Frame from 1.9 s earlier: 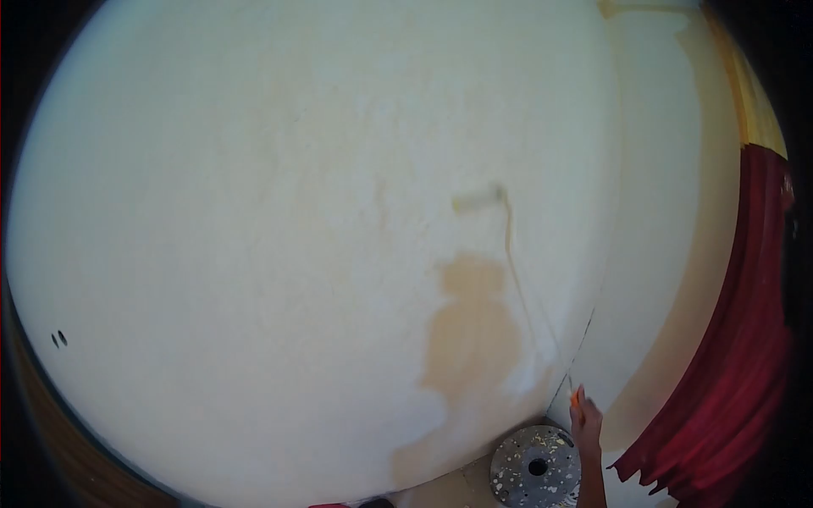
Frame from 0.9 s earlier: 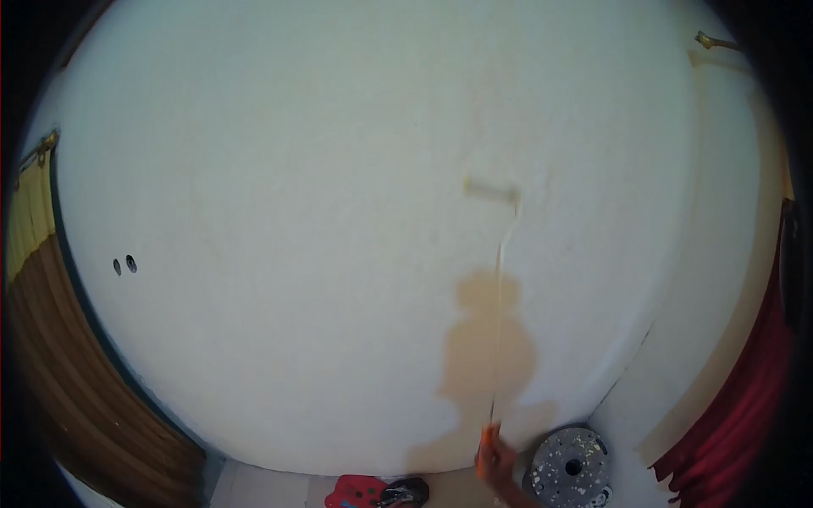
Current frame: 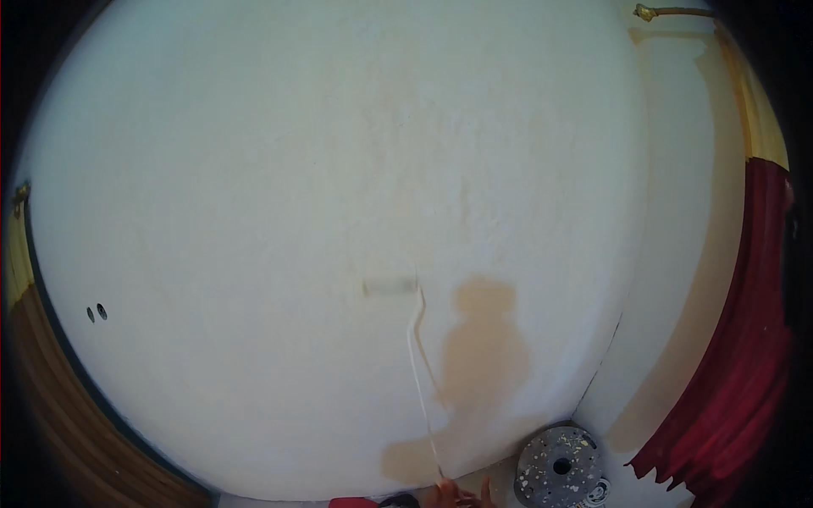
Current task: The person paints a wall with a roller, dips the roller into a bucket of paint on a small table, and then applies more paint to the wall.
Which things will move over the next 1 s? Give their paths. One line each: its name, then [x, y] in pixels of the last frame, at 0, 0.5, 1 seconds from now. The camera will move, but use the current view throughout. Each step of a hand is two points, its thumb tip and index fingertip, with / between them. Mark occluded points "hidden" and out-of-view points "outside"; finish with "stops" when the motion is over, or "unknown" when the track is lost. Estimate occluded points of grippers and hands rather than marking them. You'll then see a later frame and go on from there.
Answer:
long paint roller with orange handle: [418, 378] [389, 211] [433, 376]
left hand: [439, 487]/[459, 489] [387, 333]/[392, 348] [460, 482]/[461, 479]
right hand: [464, 506]/[476, 483] [518, 495]/[519, 485] [474, 477]/[457, 485]

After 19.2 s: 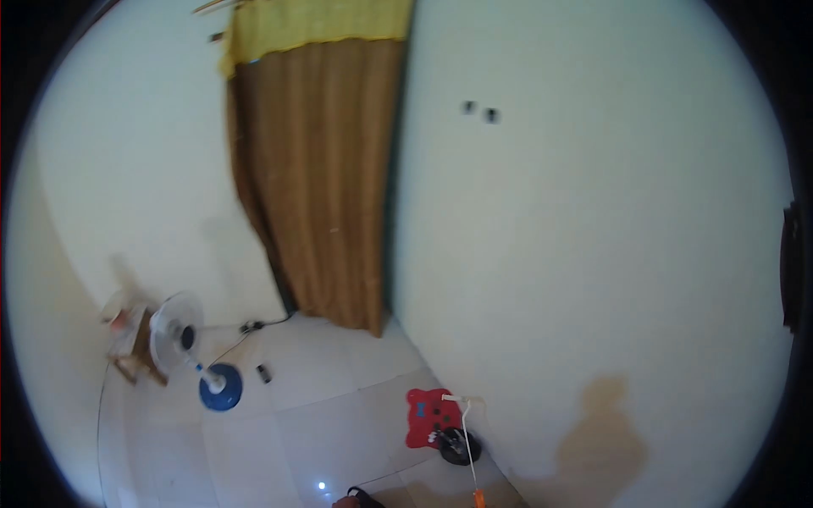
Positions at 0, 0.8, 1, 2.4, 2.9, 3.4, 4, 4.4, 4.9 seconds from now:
long paint roller with orange handle: hidden [240, 419] [207, 402] [86, 309] [77, 284] [63, 271] [64, 258] [73, 265] [68, 264]

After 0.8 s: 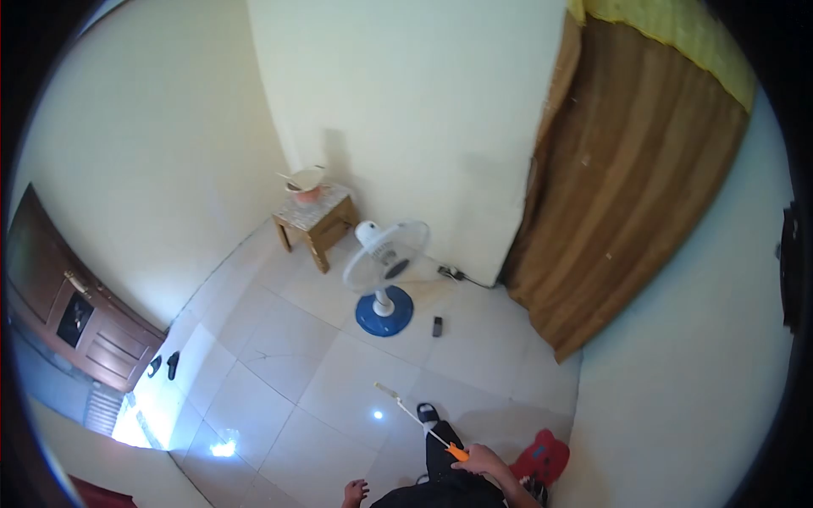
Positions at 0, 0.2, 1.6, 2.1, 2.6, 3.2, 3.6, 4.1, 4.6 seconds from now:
long paint roller with orange handle: [422, 423] [395, 385] [277, 187] [275, 154] [261, 133] [267, 120] [277, 130] [269, 127] [263, 124]
left hand: [359, 482]/[360, 480] [352, 470]/[354, 469] [235, 307]/[236, 310] [228, 268]/[229, 272] [224, 225]/[226, 227] [238, 208]/[240, 210] [242, 191]/[244, 192] [244, 182]/[246, 183] [243, 182]/[245, 183]
right hand: [450, 466]/[461, 462] [433, 427]/[443, 425] [284, 194]/[290, 190] [280, 154]/[284, 155] [253, 134]/[261, 132] [264, 122]/[269, 121] [275, 131]/[276, 133] [271, 124]/[269, 128] [263, 122]/[261, 124]

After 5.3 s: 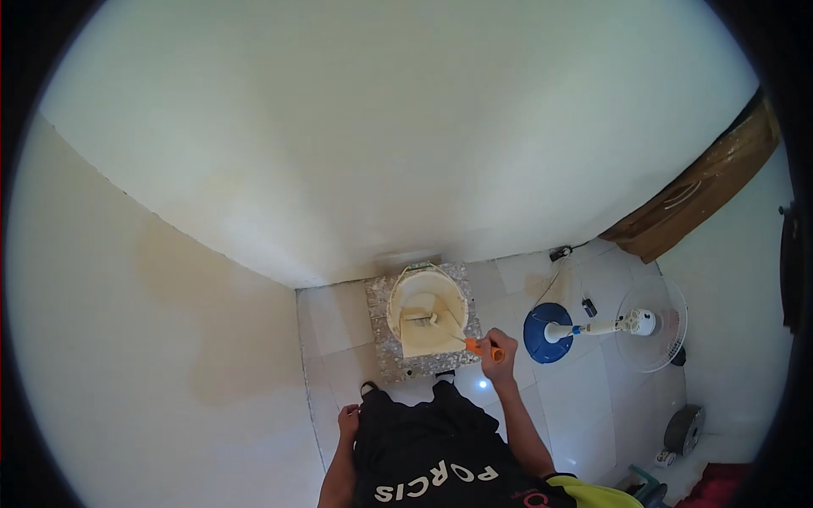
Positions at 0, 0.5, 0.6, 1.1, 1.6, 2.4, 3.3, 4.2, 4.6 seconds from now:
long paint roller with orange handle: [455, 337] [452, 332] [449, 331] [434, 343] [426, 368] [432, 356] [454, 335] [440, 372] [415, 365]
left hand: [353, 410]/[353, 406] [371, 424]/[370, 420] [371, 425]/[371, 422] [352, 422]/[353, 419] [328, 419]/[330, 415] [317, 420]/[319, 417] [352, 427]/[353, 424] [323, 423]/[325, 418] [314, 418]/[317, 415]
right hand: [483, 340]/[485, 348] [466, 345]/[470, 349] [462, 347]/[465, 350] [444, 355]/[447, 358] [465, 372]/[466, 380] [472, 360]/[471, 363] [482, 337]/[482, 341] [498, 361]/[494, 370] [458, 372]/[455, 374]

